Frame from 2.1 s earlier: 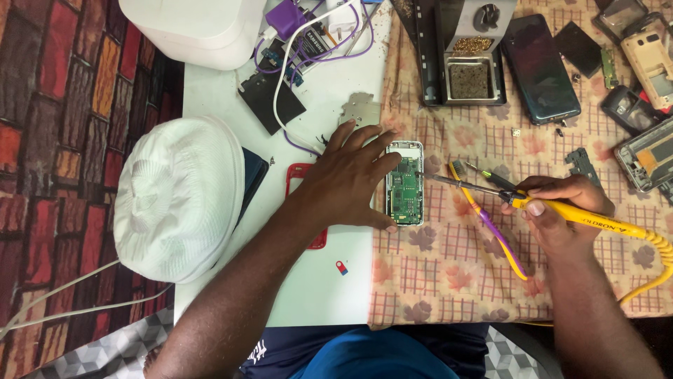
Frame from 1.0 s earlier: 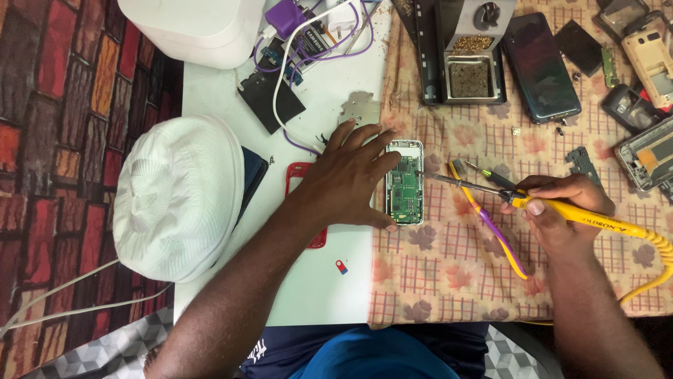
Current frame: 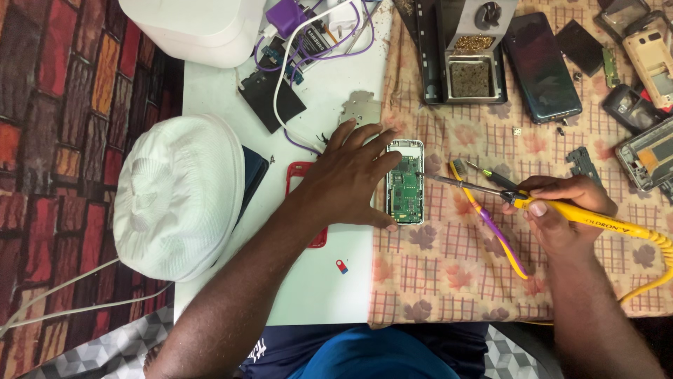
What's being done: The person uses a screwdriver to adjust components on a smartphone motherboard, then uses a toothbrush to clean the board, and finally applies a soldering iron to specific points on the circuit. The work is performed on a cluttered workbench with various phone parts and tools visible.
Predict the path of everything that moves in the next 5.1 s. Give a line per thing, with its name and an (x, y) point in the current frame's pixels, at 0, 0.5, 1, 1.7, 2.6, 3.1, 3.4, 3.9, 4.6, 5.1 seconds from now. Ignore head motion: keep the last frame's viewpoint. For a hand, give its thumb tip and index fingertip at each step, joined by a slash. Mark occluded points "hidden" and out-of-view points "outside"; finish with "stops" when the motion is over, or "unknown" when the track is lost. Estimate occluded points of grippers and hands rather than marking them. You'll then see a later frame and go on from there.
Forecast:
right hand: (534, 205)/(538, 196) (534, 206)/(537, 200) (535, 205)/(536, 197) (533, 206)/(535, 198) (533, 206)/(530, 200) (529, 205)/(532, 194) (529, 204)/(531, 198) (527, 206)/(531, 196) (526, 207)/(531, 195) (524, 195)/(528, 195)

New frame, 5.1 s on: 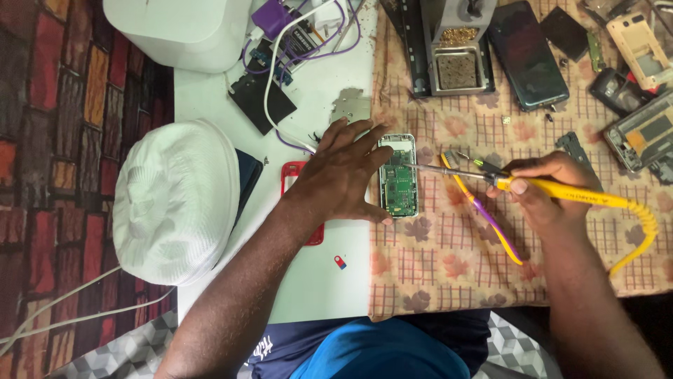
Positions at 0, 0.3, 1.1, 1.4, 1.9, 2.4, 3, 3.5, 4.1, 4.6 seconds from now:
yellow soldering iron: (530, 186) (526, 192) (524, 198) (524, 186) (525, 184) (525, 187) (529, 169) (524, 169) (521, 172) (517, 178)
opened phone with green circuit board: (399, 176) (399, 177) (399, 176) (398, 176) (398, 175) (399, 174) (402, 159) (402, 151) stops
left hand: (380, 224)/(387, 151) (380, 223)/(387, 152) (381, 223)/(388, 151) (380, 225)/(387, 152) (380, 224)/(386, 152) (381, 222)/(386, 151) (386, 207)/(388, 134) (387, 196)/(387, 126) (387, 196)/(387, 112) (385, 199)/(386, 110)
right hand: (516, 181)/(521, 181) (511, 185)/(518, 185) (513, 191)/(517, 193) (510, 180)/(516, 181) (512, 183)/(516, 181) (514, 186)/(519, 179) (518, 164)/(520, 165) (515, 165)/(517, 163) (512, 172)/(515, 166) (507, 178)/(511, 171)

